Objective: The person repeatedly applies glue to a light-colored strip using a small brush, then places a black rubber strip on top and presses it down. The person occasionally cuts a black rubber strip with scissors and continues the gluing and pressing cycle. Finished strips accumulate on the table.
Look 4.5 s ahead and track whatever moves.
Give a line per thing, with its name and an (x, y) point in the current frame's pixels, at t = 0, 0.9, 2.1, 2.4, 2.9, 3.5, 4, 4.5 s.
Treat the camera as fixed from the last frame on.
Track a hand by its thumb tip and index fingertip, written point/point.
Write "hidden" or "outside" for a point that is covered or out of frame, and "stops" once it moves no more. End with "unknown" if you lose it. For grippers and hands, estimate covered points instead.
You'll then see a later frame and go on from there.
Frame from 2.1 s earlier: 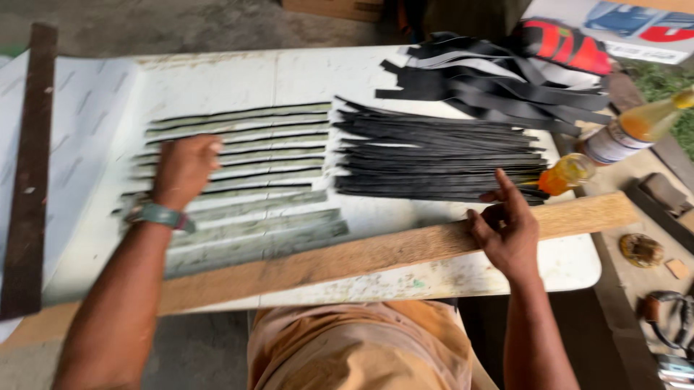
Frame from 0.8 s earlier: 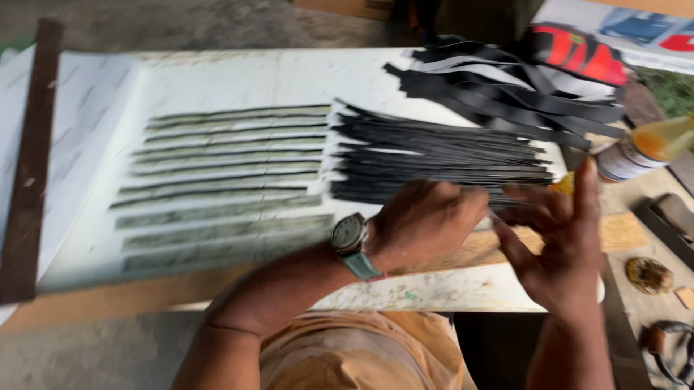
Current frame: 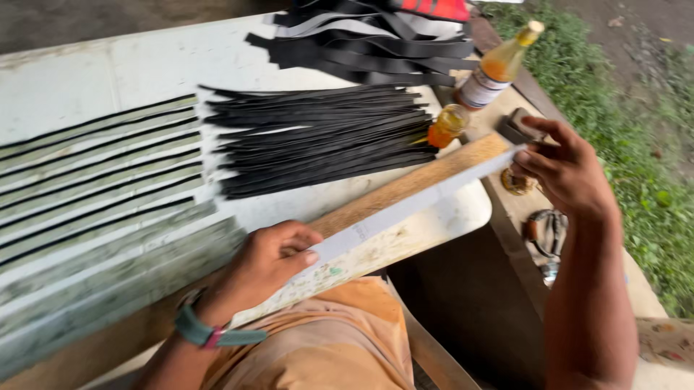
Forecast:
pale-backed strip coated with glue: (410, 206) (394, 210) (400, 205) (403, 203) (400, 204) (387, 205) (390, 196) (398, 202)
left hand: (317, 257)/(320, 242) (301, 250)/(302, 246) (302, 250)/(297, 242) (302, 249)/(299, 241) (298, 247)/(296, 240) (299, 242)/(297, 237) (297, 237)/(295, 230) (302, 243)/(294, 228)
right hand: (524, 152)/(528, 124) (487, 154)/(481, 108) (508, 213)/(504, 160) (492, 211)/(498, 156) (410, 276)/(399, 216) (434, 160)/(439, 128) (457, 179)/(449, 136) (387, 301)/(369, 222)

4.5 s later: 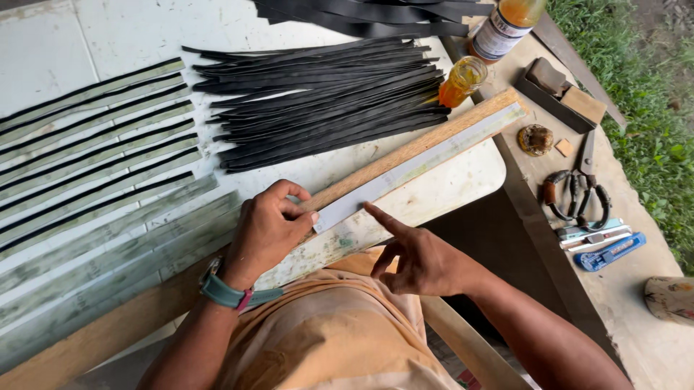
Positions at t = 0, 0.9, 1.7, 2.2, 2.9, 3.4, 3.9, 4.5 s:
pale-backed strip coated with glue: (418, 166) (420, 167) (400, 176) (403, 167) (410, 169) (418, 166) (413, 164) (413, 162)
left hand: (316, 214)/(305, 198) (319, 212)/(312, 199) (307, 221)/(305, 216) (309, 220)/(307, 214) (310, 220)/(304, 205) (307, 221)/(300, 205) (305, 220)/(293, 202) (306, 211)/(299, 195)
right hand: (408, 270)/(385, 189) (360, 263)/(350, 210) (482, 117)/(476, 72) (451, 120)/(452, 91) (521, 157)/(513, 105) (460, 216)/(448, 146) (419, 228)/(417, 152) (396, 189)/(394, 165)

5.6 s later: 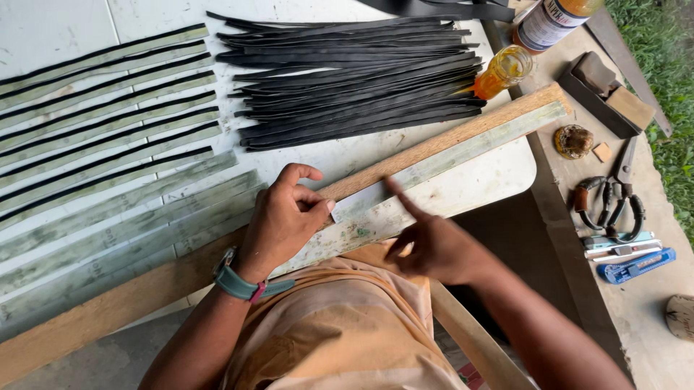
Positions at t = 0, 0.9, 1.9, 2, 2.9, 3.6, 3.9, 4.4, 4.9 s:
pale-backed strip coated with glue: (449, 158) (449, 156) (443, 163) (442, 164) (448, 157) (449, 149) (452, 154) (450, 155) (468, 153)
left hand: (330, 203)/(316, 177) (309, 186)/(306, 178) (329, 211)/(324, 204) (328, 211)/(322, 206) (327, 206)/(320, 197) (322, 195)/(318, 185) (326, 198)/(321, 189) (328, 195)/(315, 193) (346, 209)/(335, 202)
right hand: (402, 268)/(389, 178) (382, 253)/(356, 206) (503, 179)/(506, 131) (518, 172)/(521, 126) (509, 155)/(497, 138) (437, 223)/(425, 177) (378, 248)/(350, 194) (377, 228)/(340, 187) (394, 224)/(378, 154)

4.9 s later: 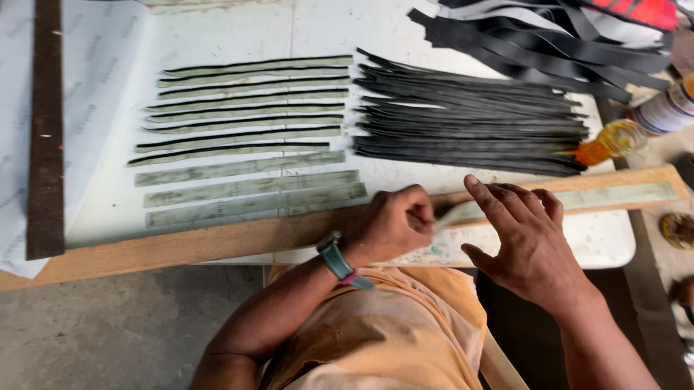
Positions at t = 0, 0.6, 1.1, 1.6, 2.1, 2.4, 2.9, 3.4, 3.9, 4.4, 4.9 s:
pale-backed strip coated with glue: (564, 199) (469, 152) (473, 94) (457, 99) (457, 94) (446, 88) stops
black strip with pale backing: hidden hidden hidden hidden hidden hidden outside (513, 218) (550, 253) (656, 292) (531, 201)
left hand: (432, 222)/(424, 213) (357, 122)/(359, 120) (366, 103)/(370, 97) (358, 102)/(369, 99) (366, 98)/(367, 88) (333, 103)/(335, 95) (338, 60)/(338, 34) (481, 214)/(505, 196) (535, 283)/(544, 223) (571, 304)/(583, 311) (411, 229)/(411, 216)
right hand: (473, 249)/(474, 179) (569, 189)/(570, 115) (594, 104)/(609, 21) (637, 133)/outside (564, 78)/(610, 4) (523, 55)/outside outside (546, 235)/(579, 175) (587, 264)/(616, 242) outside outside

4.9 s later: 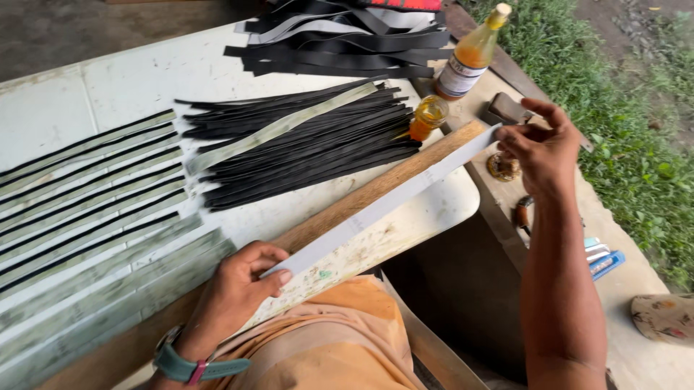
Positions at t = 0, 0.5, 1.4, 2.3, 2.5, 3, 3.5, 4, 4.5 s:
black strip with pale backing: (385, 203) (382, 202) (403, 210) (381, 185) (378, 185) (323, 189) (324, 162) (333, 158) (329, 163)
large scissors with wrapped handles: (525, 212) (525, 212) (525, 212) (571, 205) (618, 192) (472, 201) (376, 231) (378, 238) (375, 237)
left hand: (291, 274)/(290, 259) (281, 265)/(275, 257) (404, 212)/(416, 191) (393, 202)/(404, 154) (380, 202)/(380, 135) (360, 211)/(360, 138) (332, 183)/(317, 98) (336, 167)/(322, 93) (335, 173)/(322, 97)
right hand: (509, 131)/(527, 106) (487, 142)/(503, 118) (473, 240)/(471, 203) (562, 210)/(616, 185) (604, 206)/(645, 179) (463, 233)/(448, 190) (370, 263)/(354, 225) (361, 256)/(362, 241) (362, 256)/(362, 244)

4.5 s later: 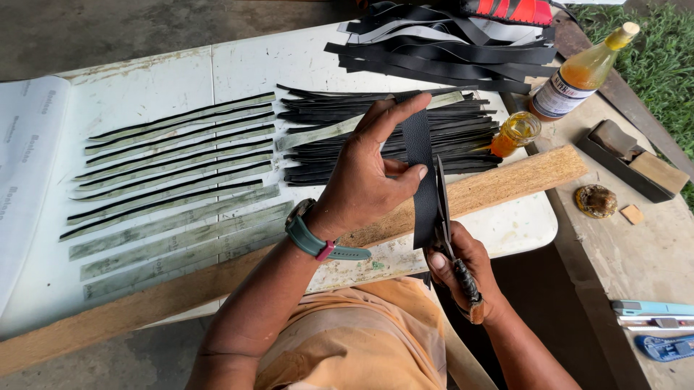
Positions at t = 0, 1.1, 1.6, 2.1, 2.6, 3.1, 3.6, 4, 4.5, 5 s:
black strip with pale backing: (420, 157) (427, 209) (420, 237) (487, 277) (448, 170) (441, 159) (442, 163) (445, 162) (455, 156) (451, 152)
large scissors with wrapped handles: (447, 241) (512, 207) (496, 256) (568, 202) (466, 223) (456, 223) (455, 225) (463, 219) (475, 228) (469, 221)
left hand: (422, 168)/(426, 94) (425, 206)/(410, 151) (427, 254)/(426, 214) (454, 272)/(475, 264) (448, 158)/(450, 101) (441, 160)/(448, 95) (441, 163)/(446, 102) (446, 167)/(449, 105) (460, 161)/(460, 101) (461, 158)/(453, 98)
right hand: (429, 257)/(430, 246) (442, 254)/(465, 193) (457, 279)/(452, 241) (503, 235)/(499, 189) (433, 242)/(428, 205) (425, 236)/(428, 222) (429, 233)/(433, 222) (438, 224)/(441, 208) (454, 244)/(452, 210) (443, 233)/(444, 203)

